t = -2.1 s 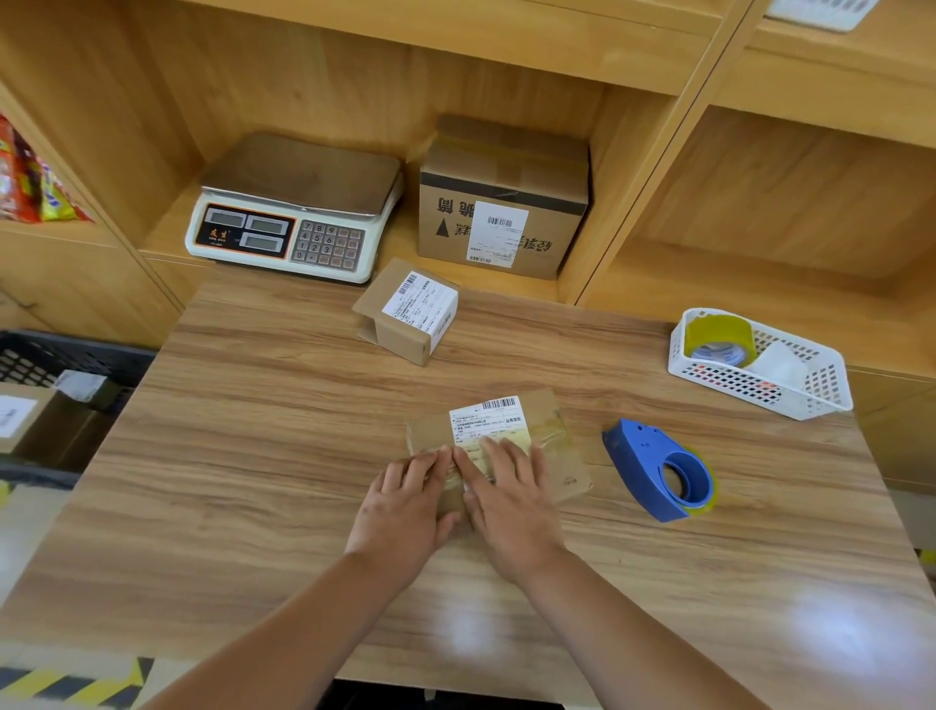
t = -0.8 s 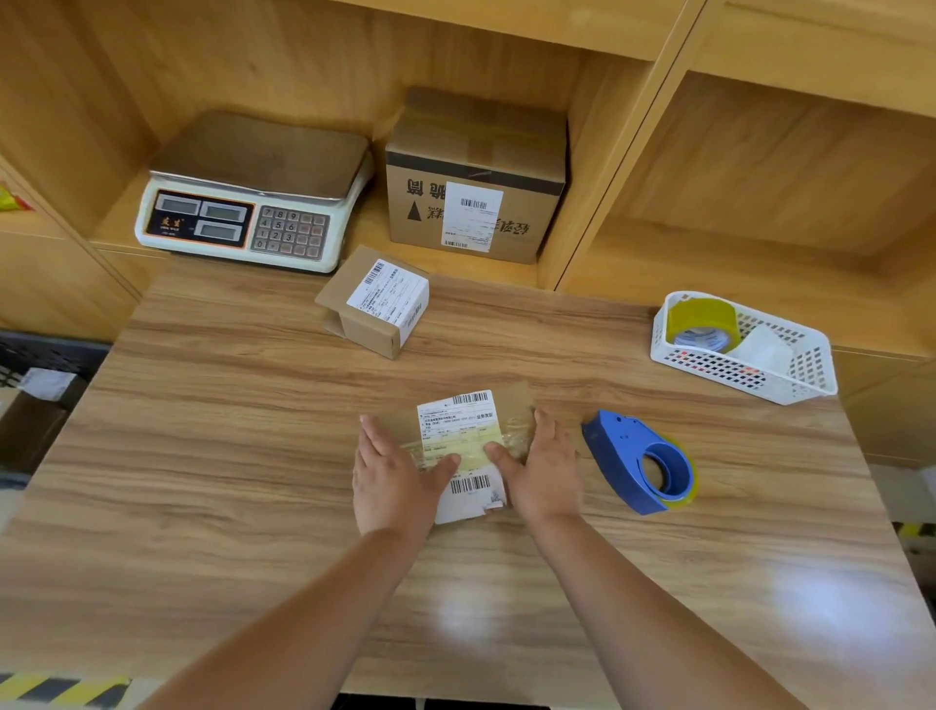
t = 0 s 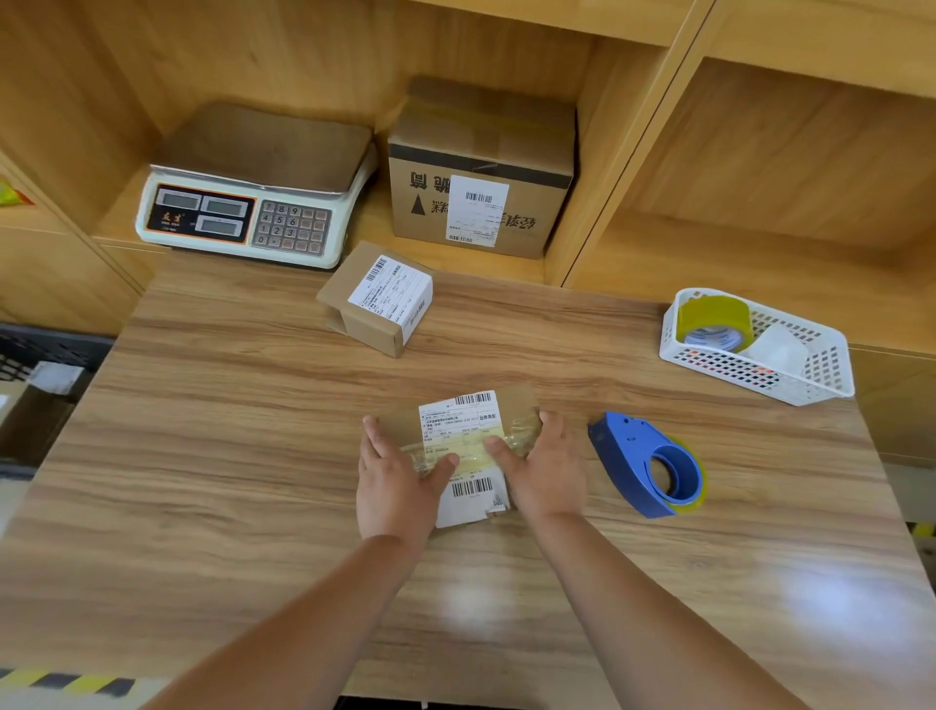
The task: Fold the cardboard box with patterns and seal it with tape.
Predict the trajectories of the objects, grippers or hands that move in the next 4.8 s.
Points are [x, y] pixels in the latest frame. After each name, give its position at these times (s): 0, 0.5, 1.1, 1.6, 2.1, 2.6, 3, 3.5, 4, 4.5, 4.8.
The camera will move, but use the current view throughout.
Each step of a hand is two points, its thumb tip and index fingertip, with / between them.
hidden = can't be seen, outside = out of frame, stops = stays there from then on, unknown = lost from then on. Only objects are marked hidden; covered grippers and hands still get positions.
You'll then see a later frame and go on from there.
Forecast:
patterned cardboard box with label and tape: [461, 455] [462, 457] [462, 457] [463, 458] [462, 459] [461, 460] [462, 460] [450, 463] [424, 449] [398, 490] [398, 498]
left hand: [454, 451]/[359, 413] [448, 450]/[361, 413] [438, 447]/[363, 413] [388, 440]/[361, 416] [416, 442]/[362, 417] [425, 461]/[395, 456] [396, 454]/[394, 468] [363, 461]/[384, 457] [357, 420]/[322, 396] [420, 475]/[395, 345] [418, 504]/[414, 368]
right hand: [487, 435]/[539, 413] [539, 414]/[540, 419] [519, 413]/[533, 424] [518, 427]/[536, 416] [548, 421]/[547, 409] [501, 440]/[538, 415] [538, 433]/[545, 418] [512, 433]/[511, 434] [441, 416]/[459, 346] [391, 492]/[452, 369] [398, 506]/[469, 372]

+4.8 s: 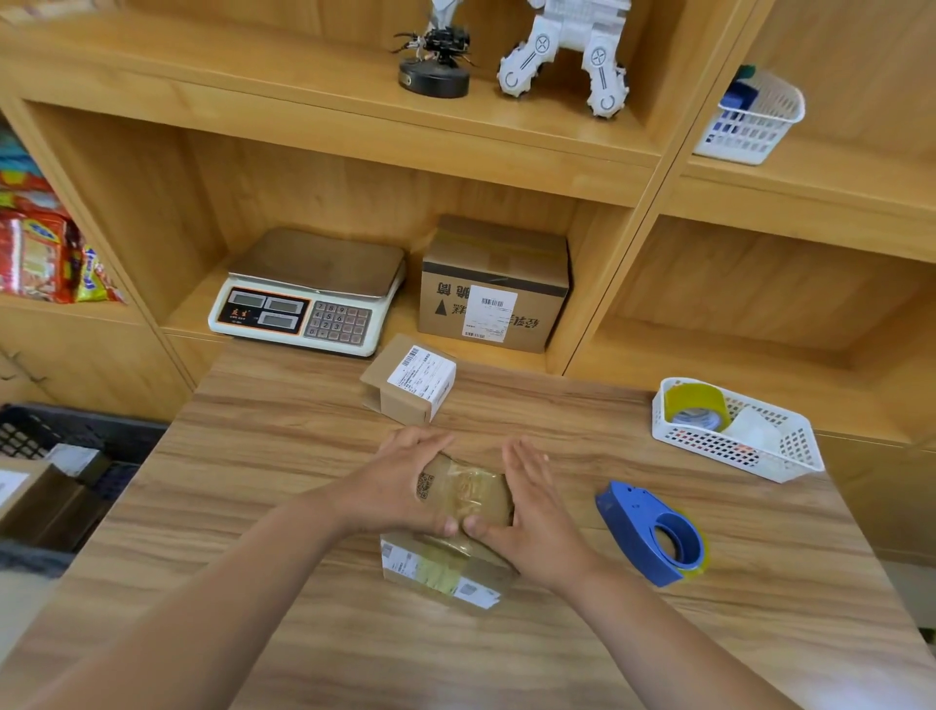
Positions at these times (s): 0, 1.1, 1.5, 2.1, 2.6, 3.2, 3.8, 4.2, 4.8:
left hand: [468, 533]/[458, 427] [441, 451]/[451, 467] [461, 463]/[462, 464] [457, 462]/[455, 470] [451, 456]/[454, 470] [457, 538]/[460, 448] [463, 475]/[455, 463] [461, 467]/[450, 470] [460, 466]/[450, 469]
right hand: [461, 524]/[503, 429] [474, 479]/[466, 465] [465, 463]/[471, 480] [475, 465]/[474, 480] [437, 532]/[473, 453] [446, 513]/[467, 462] [471, 467]/[463, 480] [478, 466]/[468, 478] [421, 544]/[478, 456]

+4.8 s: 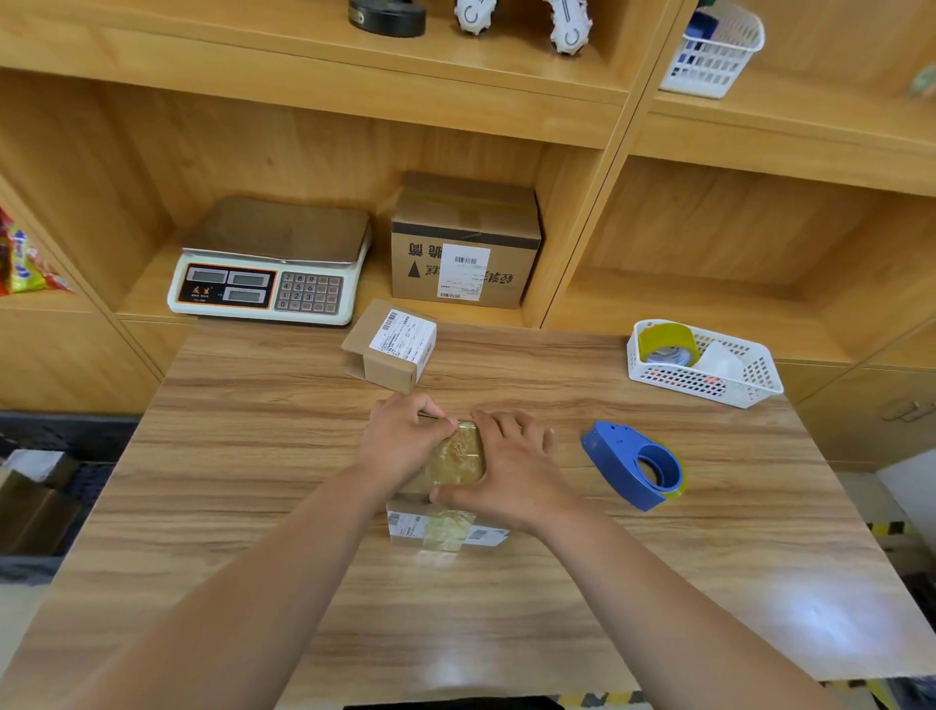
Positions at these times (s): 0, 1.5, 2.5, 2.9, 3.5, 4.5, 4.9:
patterned cardboard box with label and tape: [449, 489] [477, 453] [467, 439] [471, 458] [472, 455] [477, 456] [487, 458]
left hand: [457, 417]/[448, 420] [458, 476]/[441, 442] [443, 484]/[402, 435] [431, 456]/[430, 402] [449, 442]/[389, 431] [424, 443]/[403, 438] [454, 492]/[421, 468]
right hand: [428, 492]/[473, 406] [505, 502]/[502, 468] [454, 465]/[479, 431] [478, 443]/[527, 397] [481, 434]/[536, 404] [534, 408]/[530, 431] [547, 446]/[541, 446]

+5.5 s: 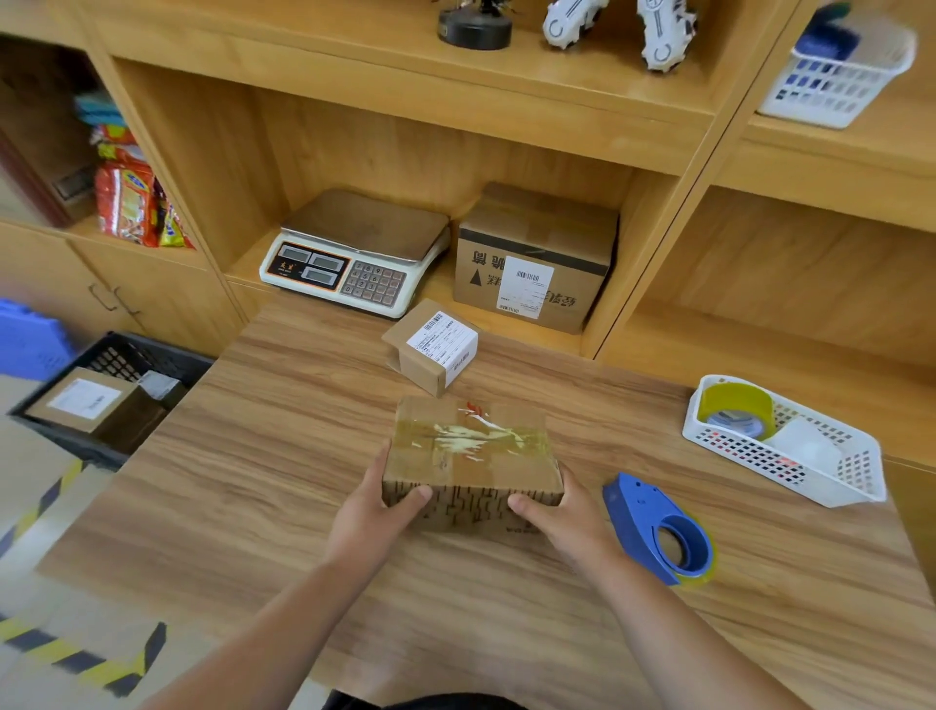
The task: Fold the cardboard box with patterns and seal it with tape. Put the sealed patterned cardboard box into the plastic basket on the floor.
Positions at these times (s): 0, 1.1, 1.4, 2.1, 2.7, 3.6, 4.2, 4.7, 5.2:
patterned cardboard box with label and tape: [471, 463] [453, 479] [452, 481] [466, 467] [465, 462] [411, 495] [49, 580] outside outside
left hand: [427, 483]/[390, 431] [378, 482]/[382, 480] [393, 496]/[383, 498] [412, 493]/[390, 446] [396, 474]/[385, 464] [342, 524]/[346, 507] outside outside outside
right hand: [508, 499]/[532, 462] [487, 536]/[514, 486] [491, 538]/[515, 480] [524, 473]/[521, 463] [524, 484]/[524, 476] [487, 495]/[489, 491] [155, 563]/[165, 554] outside outside

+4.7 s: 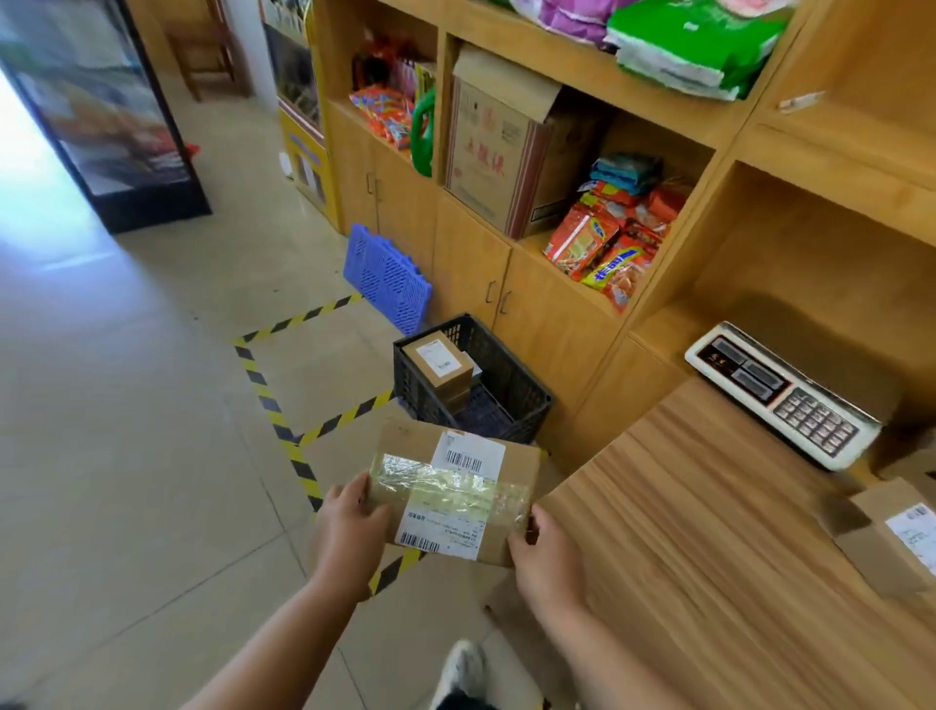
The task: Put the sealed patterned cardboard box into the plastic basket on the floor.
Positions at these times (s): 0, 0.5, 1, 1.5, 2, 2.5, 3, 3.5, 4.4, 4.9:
patterned cardboard box with label and tape: [453, 492] [417, 360] [453, 322] [474, 305] [499, 350] [501, 378] [493, 399] [492, 409] stops
left hand: [380, 503]/[375, 468] [361, 361]/[364, 350] [405, 314]/[410, 314] [439, 280]/[440, 279] [481, 324]/[481, 331] [488, 352]/[492, 357] [480, 380]/[476, 380] [475, 389]/[479, 392] [524, 302]/[526, 311] [562, 223]/[570, 228]
right hand: [513, 525]/[502, 514] [463, 384]/[456, 371] [489, 336]/[496, 327] [489, 325]/[509, 333] [502, 359]/[528, 371] [500, 384]/[520, 394] [492, 405]/[514, 414] [489, 416]/[513, 421] [526, 313]/[529, 316] [569, 232]/[575, 239]

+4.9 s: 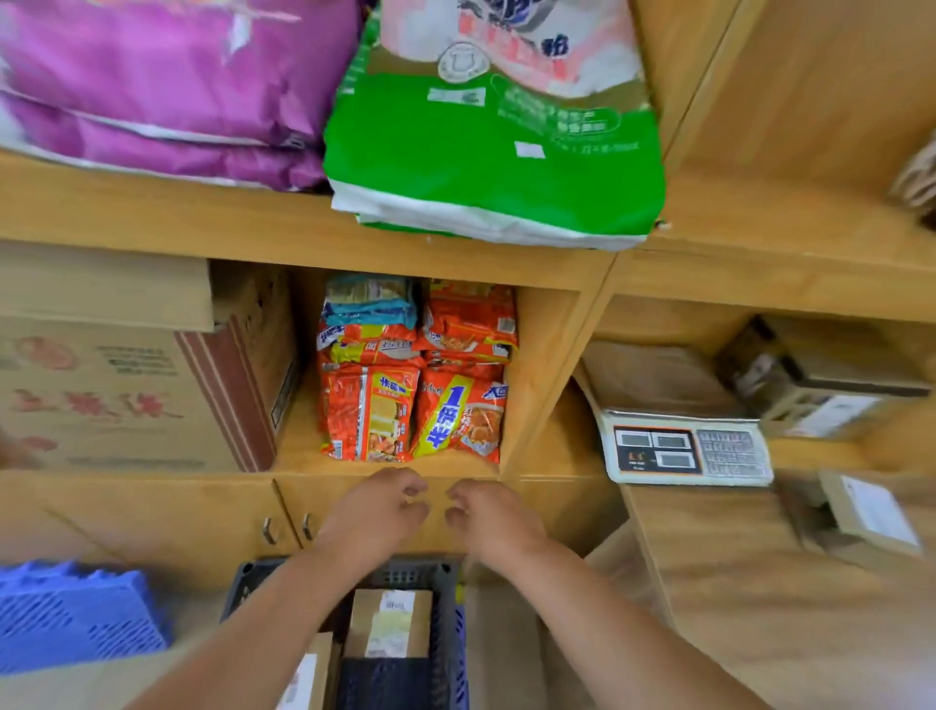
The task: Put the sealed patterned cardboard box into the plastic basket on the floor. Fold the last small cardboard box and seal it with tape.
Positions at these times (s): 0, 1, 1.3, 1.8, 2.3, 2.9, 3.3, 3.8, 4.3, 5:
small cardboard box with white label: [860, 520] [860, 520] [860, 520] [860, 520] [860, 520] [860, 520] [866, 523] outside outside outside
left hand: [424, 495]/[430, 478] outside outside outside outside [916, 552]/[868, 521] [902, 547]/[874, 532] outside outside outside
right hand: [448, 500]/[446, 485] outside outside outside outside outside outside outside outside outside

